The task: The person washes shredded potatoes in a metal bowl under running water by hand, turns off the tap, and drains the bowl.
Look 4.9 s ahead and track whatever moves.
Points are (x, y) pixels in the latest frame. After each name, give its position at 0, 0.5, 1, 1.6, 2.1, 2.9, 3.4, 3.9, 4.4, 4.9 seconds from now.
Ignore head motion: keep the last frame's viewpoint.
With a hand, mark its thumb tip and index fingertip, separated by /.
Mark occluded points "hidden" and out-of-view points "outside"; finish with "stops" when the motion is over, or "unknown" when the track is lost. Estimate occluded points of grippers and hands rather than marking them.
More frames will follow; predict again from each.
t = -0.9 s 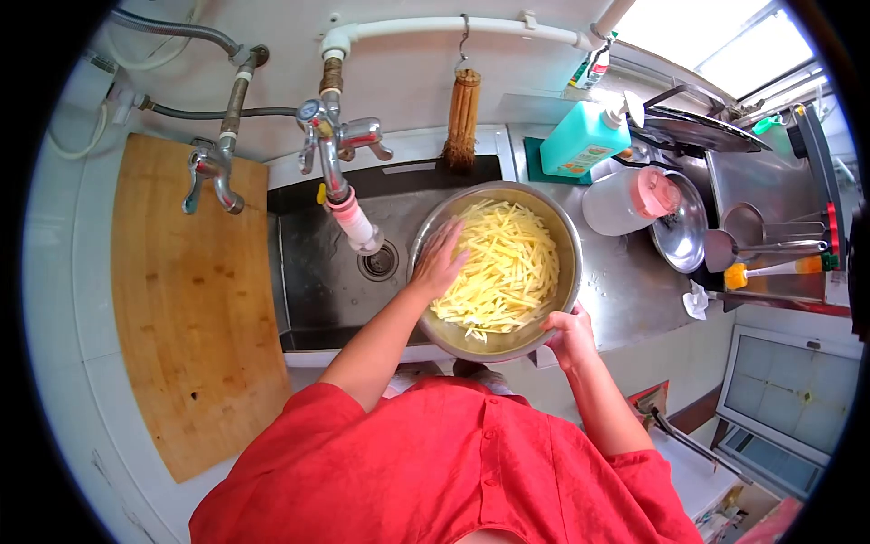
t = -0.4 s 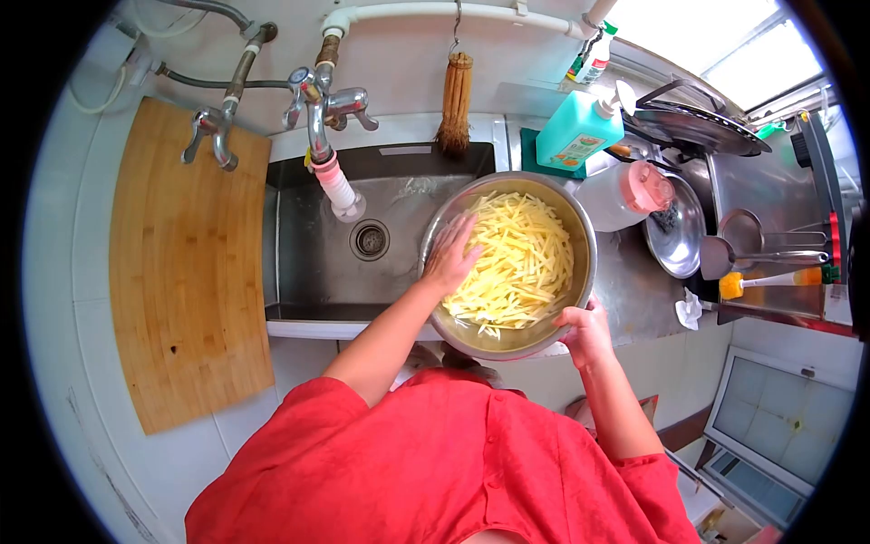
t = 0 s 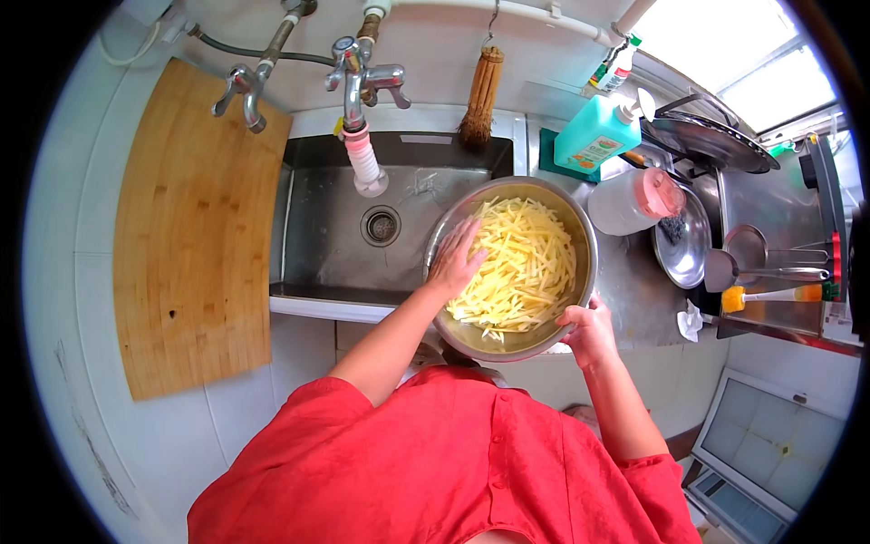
metal bowl of shredded potatoes: (511, 268) (468, 262) (404, 253) (360, 243) (327, 232) (323, 215) (351, 229) (406, 240) (429, 247) (439, 247)
left hand: (484, 252)/(477, 219) (444, 250)/(434, 218) (389, 248)/(378, 220) (355, 243)/(344, 217) (324, 233)/(316, 209) (326, 218)/(317, 195) (353, 233)/(344, 206) (401, 243)/(394, 209) (422, 239)/(411, 205) unknown
right hand: (562, 318)/(570, 280) (519, 303)/(529, 263) (443, 281)/(445, 248) (378, 260)/(415, 225) (334, 243)/(376, 216) (320, 222)/(367, 189) (355, 244)/(403, 214) (421, 263)/(466, 235) (457, 283)/(493, 246) (469, 284)/(515, 247)

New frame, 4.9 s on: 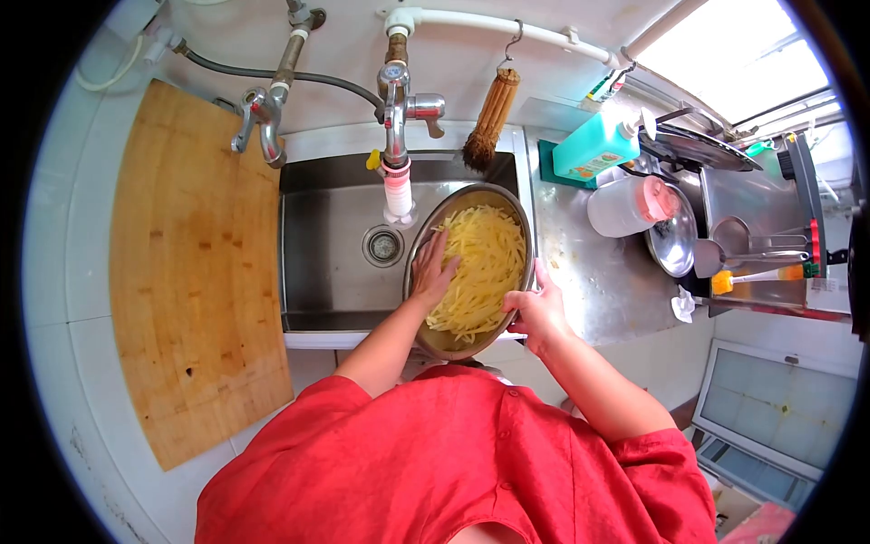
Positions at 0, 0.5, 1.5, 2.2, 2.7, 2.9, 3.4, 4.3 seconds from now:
metal bowl of shredded potatoes: (470, 271) (470, 272) (480, 275) (476, 272) (469, 270) (465, 272) (457, 274) (453, 274)
right hand: (507, 305)/(538, 263) (504, 308)/(535, 268) (513, 310)/(543, 270) (508, 304)/(537, 264) (496, 303)/(529, 264) (489, 304)/(527, 264) (478, 310)/(522, 270) (478, 312)/(524, 270)

